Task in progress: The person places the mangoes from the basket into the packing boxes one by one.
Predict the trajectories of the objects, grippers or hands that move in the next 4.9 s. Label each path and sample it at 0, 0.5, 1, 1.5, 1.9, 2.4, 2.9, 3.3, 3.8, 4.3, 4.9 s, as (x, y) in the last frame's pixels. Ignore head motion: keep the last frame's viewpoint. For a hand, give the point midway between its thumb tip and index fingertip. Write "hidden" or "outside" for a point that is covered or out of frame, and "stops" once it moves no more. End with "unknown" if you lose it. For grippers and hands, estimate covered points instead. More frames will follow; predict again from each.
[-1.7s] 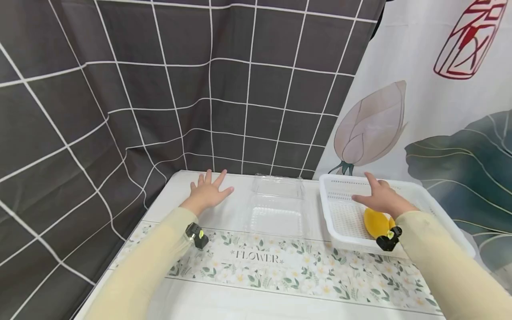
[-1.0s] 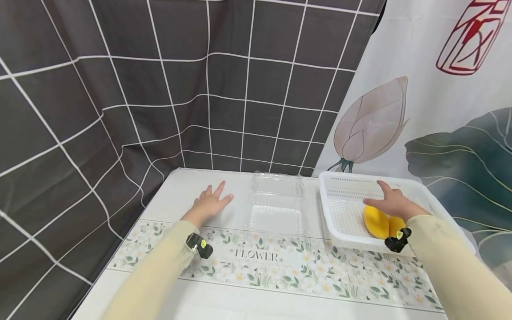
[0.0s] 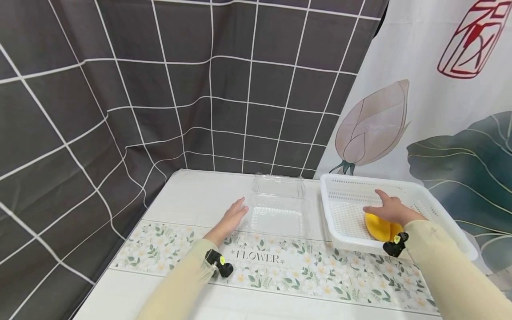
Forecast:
small yellow mango: (378, 226) (378, 226) (378, 226) (378, 226) (376, 226) (375, 226) (375, 226) (372, 215) (355, 201) (329, 196) (302, 203)
right hand: (376, 202) (376, 203) (373, 207) (368, 219) (367, 220) (366, 221) (368, 220) (364, 208) (346, 193) (322, 189) (294, 196)

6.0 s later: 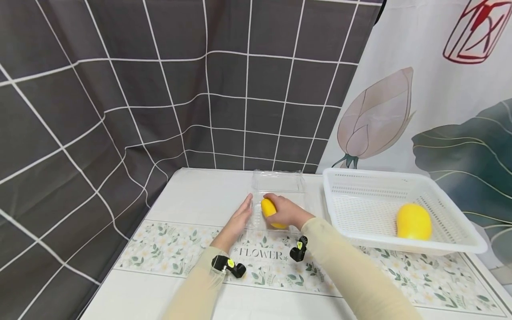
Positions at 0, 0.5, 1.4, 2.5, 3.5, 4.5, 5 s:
right hand: (268, 209) (265, 212) (263, 212) (264, 202) (364, 150) unknown

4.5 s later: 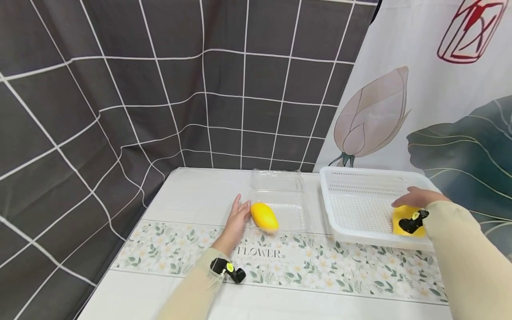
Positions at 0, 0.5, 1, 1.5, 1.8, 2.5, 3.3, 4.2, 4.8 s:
large yellow mango: (408, 221) (404, 219) (401, 218) (396, 200) (372, 183) (324, 174) (299, 191) (290, 208) (288, 212)

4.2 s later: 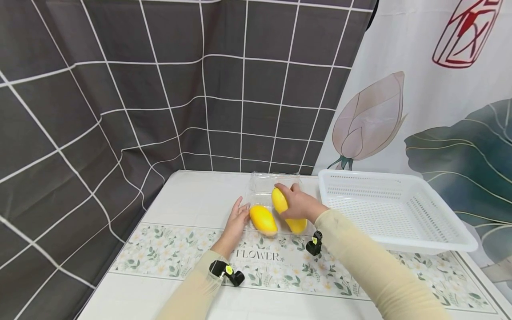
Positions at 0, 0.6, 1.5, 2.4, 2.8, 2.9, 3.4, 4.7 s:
large yellow mango: (289, 211) (287, 215) (286, 216) (285, 215) (282, 215) stops
right hand: (281, 201) (278, 207) (278, 209) (308, 202) (303, 201) stops

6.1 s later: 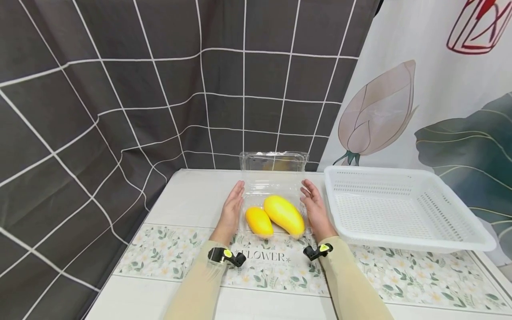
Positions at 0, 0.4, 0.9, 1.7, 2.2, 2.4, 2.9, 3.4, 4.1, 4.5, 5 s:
small yellow mango: (259, 222) (259, 222) (259, 222) (259, 222) (259, 222) (259, 222) (259, 222) (259, 222) (259, 222) (259, 218) (261, 208)
large yellow mango: (285, 216) (285, 216) (285, 216) (285, 216) (285, 216) (285, 216) (285, 216) (285, 216) (284, 215) (284, 212) (285, 204)
clear plastic clamshell box: (274, 202) (274, 205) (275, 209) (275, 212) (275, 212) (275, 213) (274, 213) (274, 214) (274, 214) (274, 210) (276, 202)
left hand: (243, 189) (241, 190) (241, 194) (241, 198) (242, 199) (243, 201) (245, 204) (245, 207) (244, 211) (242, 210) (243, 204)
right hand: (308, 188) (310, 187) (316, 191) (315, 194) (313, 196) (311, 198) (309, 200) (309, 202) (311, 210) (310, 209) (315, 204)

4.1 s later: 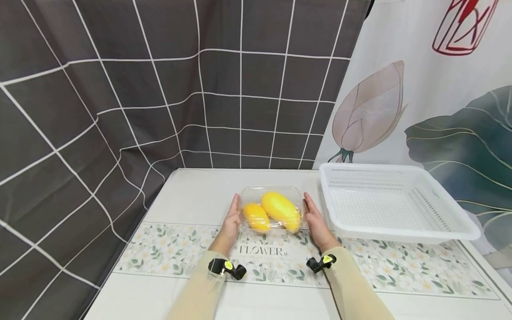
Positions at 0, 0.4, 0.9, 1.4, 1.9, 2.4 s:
small yellow mango: (257, 218) (257, 214) (259, 205) stops
large yellow mango: (281, 211) (281, 208) (283, 200) stops
clear plastic clamshell box: (272, 210) (272, 206) (273, 198) stops
left hand: (242, 208) (240, 206) (241, 201) (244, 197) (245, 197) unknown

